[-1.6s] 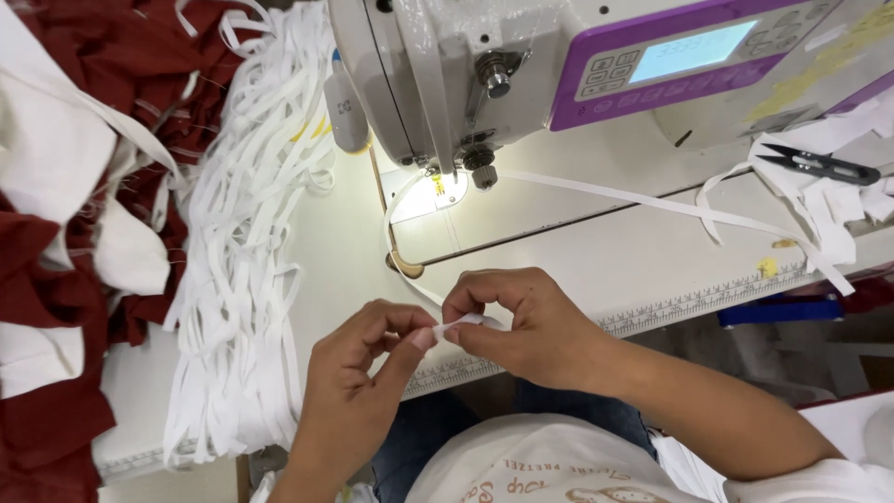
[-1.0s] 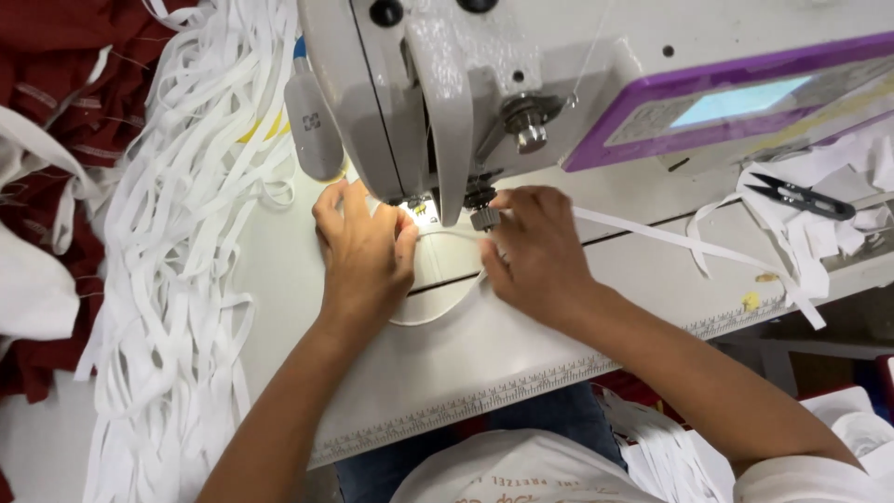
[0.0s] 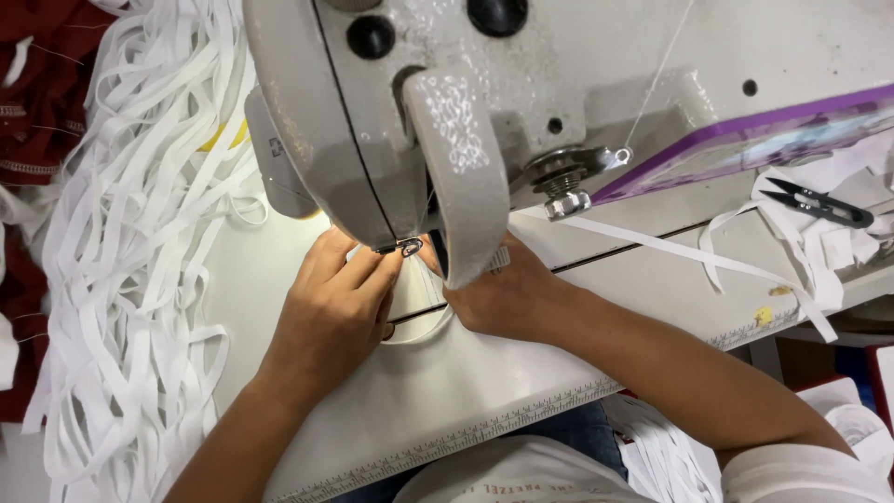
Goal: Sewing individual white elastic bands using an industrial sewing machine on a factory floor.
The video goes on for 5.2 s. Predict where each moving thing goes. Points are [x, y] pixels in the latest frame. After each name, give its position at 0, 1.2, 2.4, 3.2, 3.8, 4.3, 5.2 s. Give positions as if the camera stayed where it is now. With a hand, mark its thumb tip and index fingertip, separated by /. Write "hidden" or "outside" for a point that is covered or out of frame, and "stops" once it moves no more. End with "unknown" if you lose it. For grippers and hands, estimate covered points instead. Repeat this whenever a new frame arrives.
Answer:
long white elastic band: [576, 221] [620, 230] [622, 232] [633, 240] [674, 256] [673, 255] [657, 248]
left hand: [385, 265]/[397, 256] [383, 269]/[391, 267] [399, 263]/[403, 261] [373, 266]/[402, 250] [358, 273]/[378, 289] [353, 276]/[368, 303] [353, 284]/[364, 304]
right hand: [452, 280]/[417, 244] [445, 281]/[431, 254] [434, 276]/[436, 259] [480, 240]/[472, 246] [475, 239]/[485, 240] [514, 253]/[524, 255] [522, 284]/[531, 288]

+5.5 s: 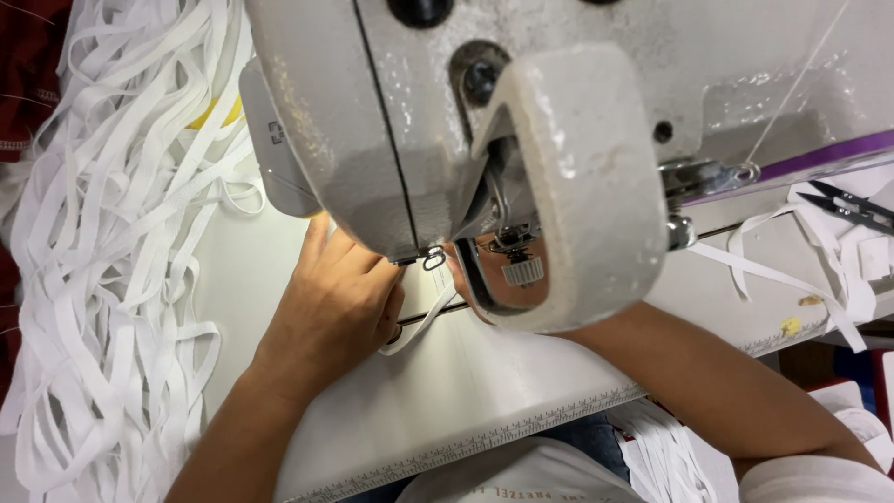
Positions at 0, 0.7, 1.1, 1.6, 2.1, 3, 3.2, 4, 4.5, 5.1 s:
long white elastic band: [701, 250] [712, 250] [693, 244] [653, 224] [647, 219] [643, 217] [642, 217] [612, 193] [617, 203] [573, 183]
left hand: [378, 269]/[375, 296] [374, 269]/[368, 298] [361, 276]/[370, 298] [373, 259]/[380, 268] [359, 266]/[363, 304] [371, 265]/[378, 293] [367, 263]/[377, 287] [380, 244]/[393, 251] [395, 261]/[390, 272] [427, 286]/[406, 264]
right hand: [541, 279]/[550, 284] [548, 284]/[558, 291] [546, 288]/[555, 296] [552, 286]/[562, 296] [506, 243]/[516, 259] [454, 247]/[474, 255] [473, 245]/[478, 231] [461, 238]/[467, 236] [468, 315]/[448, 293] [440, 393]/[416, 366]

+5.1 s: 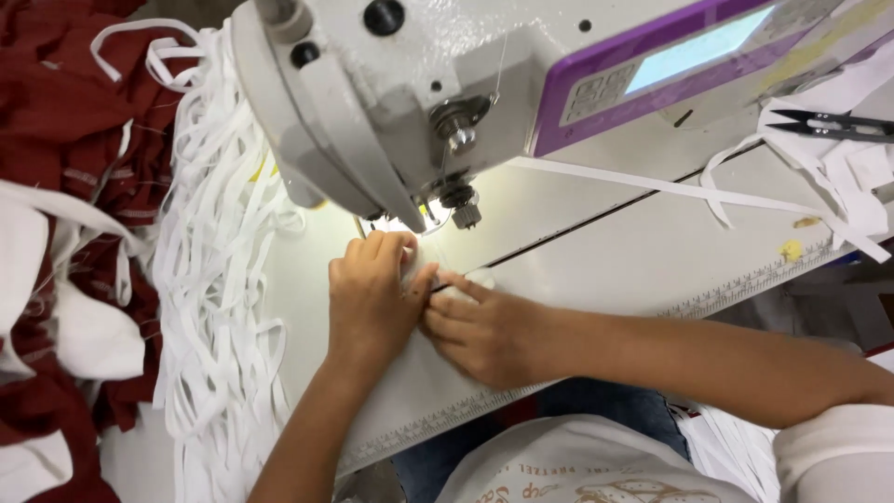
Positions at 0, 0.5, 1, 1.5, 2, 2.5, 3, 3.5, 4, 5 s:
long white elastic band: [528, 162] [505, 165] [500, 165] [505, 167] [499, 180] [498, 190] [496, 205] [499, 200] stops
left hand: [431, 271]/[409, 254] [423, 313]/[410, 312] [406, 316]/[407, 313] [408, 323]/[406, 312] [407, 371]/[411, 354] [426, 384]/[438, 380] [453, 402]/[467, 405] [460, 396]/[462, 388] [461, 419]/[463, 405] [446, 425]/[445, 421]
right hand: [444, 348]/[425, 331] [465, 383]/[429, 362] [462, 385]/[424, 361] [462, 377]/[434, 361] [439, 364]/[444, 376] [455, 388]/[457, 403] [476, 421]/[457, 417] [486, 413]/[487, 419] [492, 408]/[494, 413] [477, 387]/[486, 395]

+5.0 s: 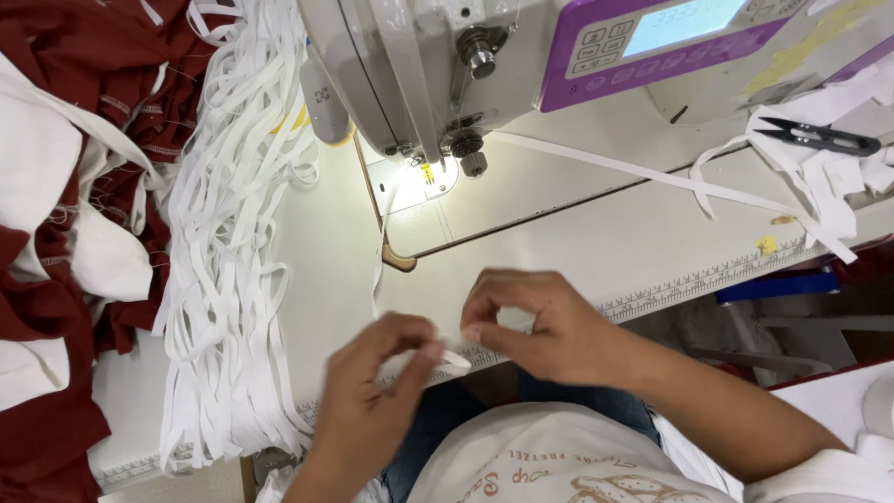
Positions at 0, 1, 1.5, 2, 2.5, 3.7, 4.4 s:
long white elastic band: [503, 137] [371, 179] [394, 168] [386, 175] [392, 170] [387, 177] [401, 161]
left hand: [433, 347]/[433, 346] [170, 351]/[162, 341] [182, 346]/[171, 337] [80, 410]/[70, 397] [56, 421]/[53, 421] [120, 372]/[109, 368] [101, 348]/[95, 343]
right hand: [467, 314]/[473, 323] [596, 150]/[592, 156] [569, 151]/[572, 168] [514, 137]/[525, 146] [504, 128]/[506, 124] [561, 135]/[569, 139] [563, 126]/[562, 113]

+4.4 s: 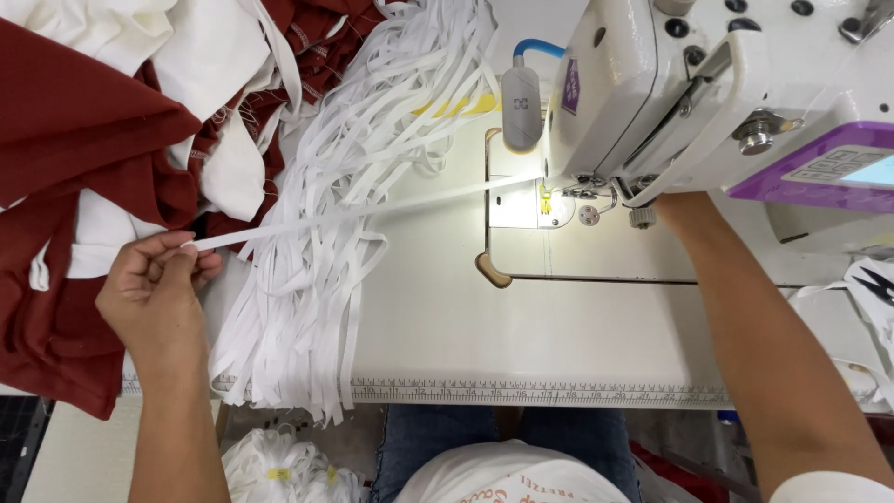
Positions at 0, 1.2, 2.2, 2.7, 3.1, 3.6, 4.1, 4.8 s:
left hand: [189, 244]/[188, 238] [195, 275]/[195, 262] [167, 270]/[158, 250] [147, 231]/[152, 236] [129, 227]/[136, 233] [139, 260]/[142, 263] [138, 264]/[141, 269] [142, 263]/[144, 262]
right hand: [653, 202]/[655, 190] [703, 199]/[693, 209] [682, 215]/[676, 214] [722, 173]/[742, 167] [700, 191]/[725, 201] [715, 200]/[721, 208] [677, 200]/[692, 223] [690, 158]/[700, 148]

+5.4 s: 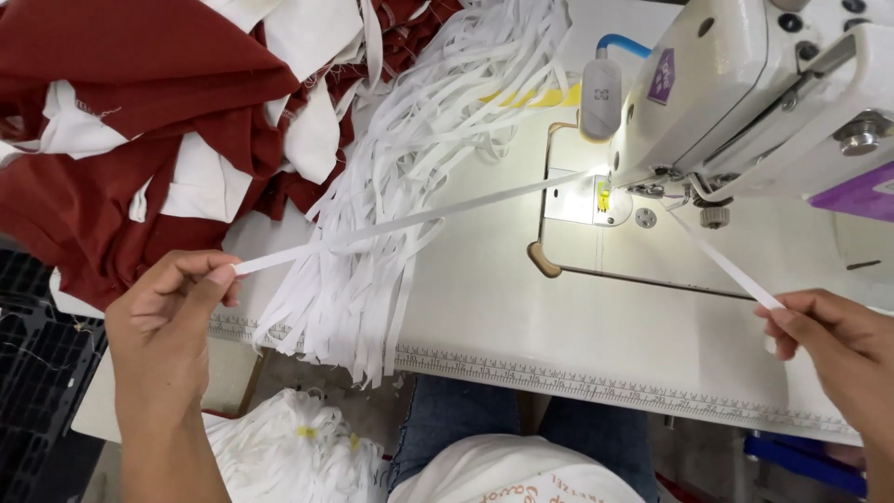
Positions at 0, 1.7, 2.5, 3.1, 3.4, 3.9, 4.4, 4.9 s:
long white elastic band: [573, 176] [589, 167] [639, 163] [638, 166] [647, 167] [642, 168] [638, 168] [648, 169]
left hand: [225, 267]/[237, 265] [349, 203]/[345, 182] [671, 371]/[681, 353] [657, 367]/[654, 371] [659, 361]/[665, 368] [666, 378]/[669, 371] [645, 377]/[652, 378] [657, 368]/[660, 371]
right hand: [784, 311]/[760, 314] outside [717, 361]/[718, 358] [708, 386]/[693, 356] [696, 373]/[692, 368] [704, 370]/[700, 375] [694, 393]/[684, 372] [700, 372]/[696, 365]

